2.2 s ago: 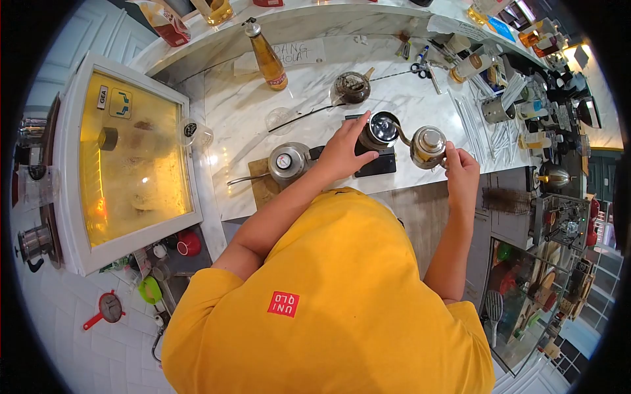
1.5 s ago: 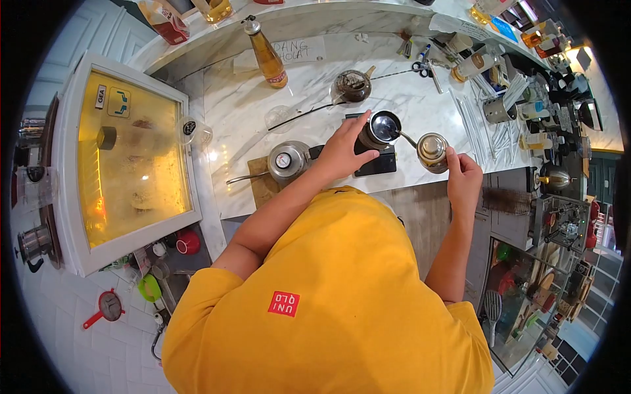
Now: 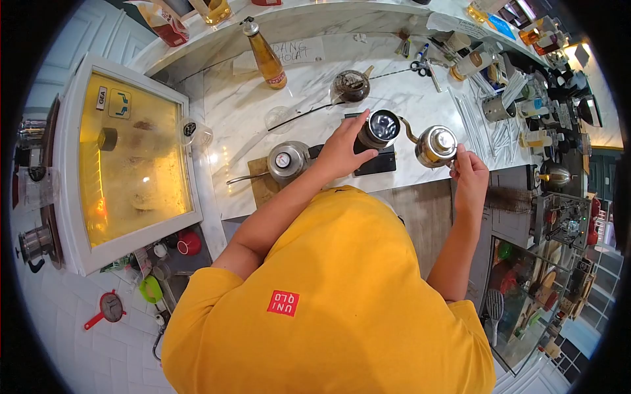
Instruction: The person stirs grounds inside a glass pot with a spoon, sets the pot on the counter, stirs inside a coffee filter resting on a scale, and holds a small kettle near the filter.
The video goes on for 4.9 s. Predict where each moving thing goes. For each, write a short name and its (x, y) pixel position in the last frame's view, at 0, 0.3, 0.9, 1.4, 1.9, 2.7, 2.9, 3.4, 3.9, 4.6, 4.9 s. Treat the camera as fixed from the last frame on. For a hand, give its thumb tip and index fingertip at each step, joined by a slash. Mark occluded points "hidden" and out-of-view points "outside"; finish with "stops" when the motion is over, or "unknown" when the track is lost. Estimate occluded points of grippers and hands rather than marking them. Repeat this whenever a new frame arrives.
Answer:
small steel gooseneck kettle: (436, 146) (438, 150) (434, 146) (435, 152) (435, 146) (435, 141) (435, 133) (445, 121) (435, 119) (440, 113) (435, 117)
left hand: (374, 155)/(368, 111) (375, 155)/(367, 111) (376, 156)/(368, 111) (376, 156)/(368, 111) (376, 157)/(367, 111) (382, 149)/(368, 111) (384, 149)/(367, 110) stops
right hand: (461, 145)/(456, 163) (454, 148)/(449, 162) (460, 144)/(454, 162) (452, 148)/(449, 163) (460, 143)/(454, 159) (452, 135)/(450, 149) (454, 126)/(451, 142) (462, 115)/(459, 129) (447, 112)/(448, 123) (454, 105)/(455, 118) (446, 111)/(449, 120)

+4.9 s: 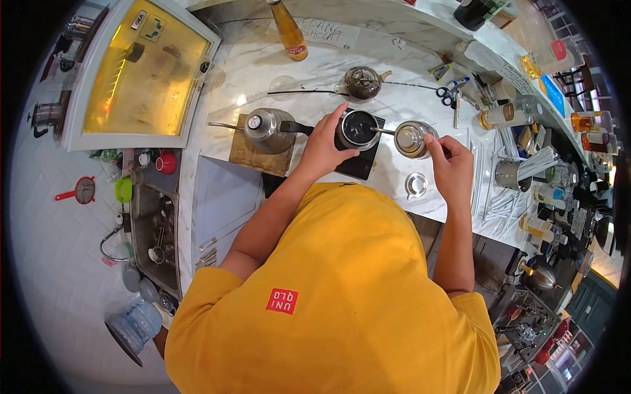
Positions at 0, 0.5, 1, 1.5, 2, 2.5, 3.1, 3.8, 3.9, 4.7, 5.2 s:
right hand: (427, 137)/(430, 151) (445, 132)/(441, 148) (430, 133)/(433, 147) (442, 131)/(438, 147) (438, 133)/(439, 147) (433, 133)/(432, 149) (433, 135)/(435, 148) (438, 132)/(434, 148) (442, 132)/(438, 147) (429, 134)/(428, 151) (440, 133)/(439, 146)

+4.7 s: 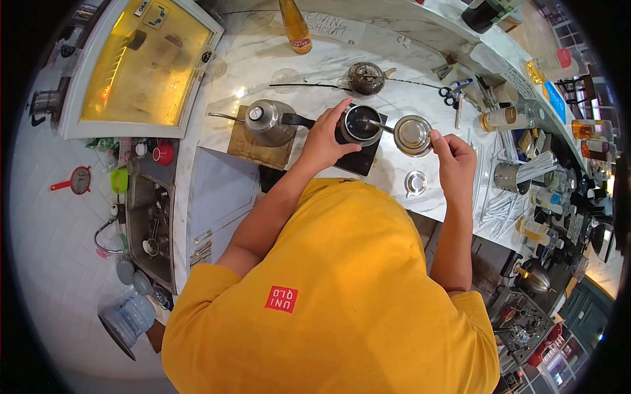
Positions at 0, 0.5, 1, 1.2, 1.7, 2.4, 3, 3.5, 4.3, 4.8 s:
small steel gooseneck kettle: (413, 136) (427, 132) (415, 136) (416, 136) (426, 135) (423, 137) (420, 136) (421, 136) (414, 138) (429, 134)
right hand: (433, 132)/(431, 149) (445, 132)/(443, 145) (430, 135)/(432, 148) (438, 134)/(435, 149) (443, 136)/(443, 150) (448, 135)/(443, 150) (434, 137)/(435, 149) (444, 135)/(440, 150) (430, 138)/(431, 151) (449, 133)/(445, 147)

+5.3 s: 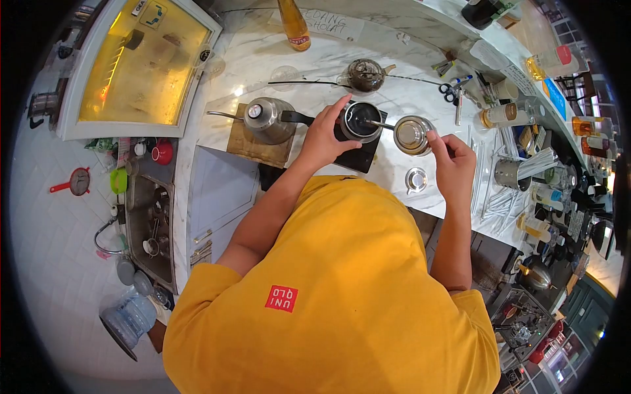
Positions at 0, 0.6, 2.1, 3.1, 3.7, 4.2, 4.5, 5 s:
small steel gooseneck kettle: (414, 135) (426, 132) (414, 135) (416, 148) (422, 148) (415, 150) (409, 148) (419, 152)
left hand: (359, 147)/(349, 96) (359, 146)/(349, 96) (359, 147)/(350, 97) (352, 144)/(352, 95) stops
right hand: (430, 134)/(430, 148) (445, 133)/(442, 146) (431, 134)/(432, 150) (428, 151)/(429, 164) (447, 153)/(438, 165) (432, 153)/(427, 167) (431, 152)/(423, 167) (436, 153)/(430, 168)

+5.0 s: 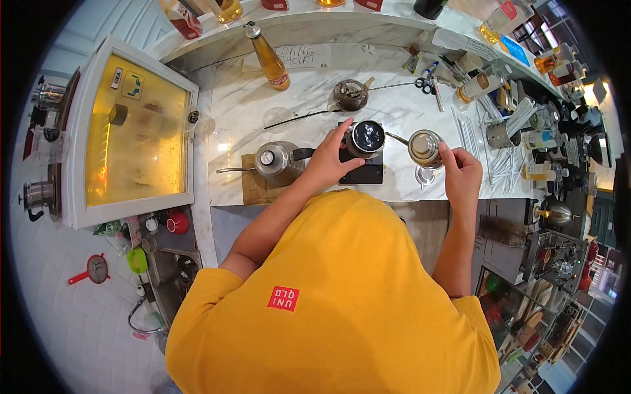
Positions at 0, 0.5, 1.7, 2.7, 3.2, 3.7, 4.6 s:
small steel gooseneck kettle: (427, 149) (426, 146) (423, 152) (422, 149) (420, 154) (411, 166) (407, 145)
left hand: (363, 164)/(350, 119) (363, 164)/(350, 119) (362, 165)/(349, 118) (362, 165)/(349, 118) (363, 163)/(349, 116) (362, 162)/(348, 117) (356, 176)/(318, 136)
right hand: (442, 145)/(440, 160) (446, 141)/(442, 155) (437, 148)/(438, 162) (435, 145)/(434, 158) (443, 148)/(439, 164) (435, 174)/(431, 183) (414, 158)/(410, 164)

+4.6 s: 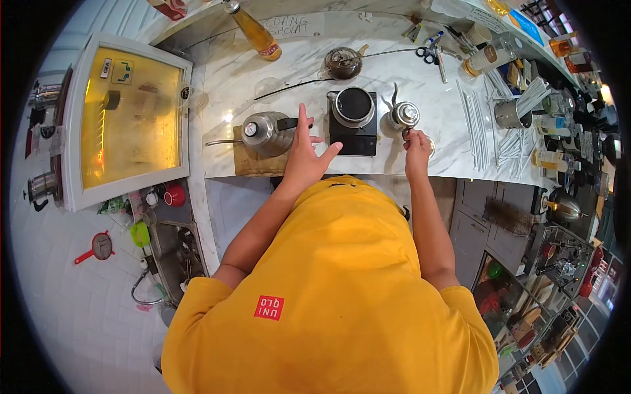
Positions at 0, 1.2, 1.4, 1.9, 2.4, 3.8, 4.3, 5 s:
small steel gooseneck kettle: (403, 116) (411, 128) (419, 126) (411, 119) (414, 117) (412, 115) (422, 111) (406, 112)
left hand: (340, 147)/(299, 105) (342, 168)/(299, 133) (342, 160)/(297, 126) (346, 141)/(314, 97) (352, 136)/(323, 90) stops
right hand: (411, 130)/(406, 136) (428, 130)/(421, 143) (440, 127)/(431, 142) (435, 113)/(434, 133) (436, 109)/(439, 129) (431, 108)/(438, 127) (445, 103)/(444, 124) (427, 102)/(431, 123)

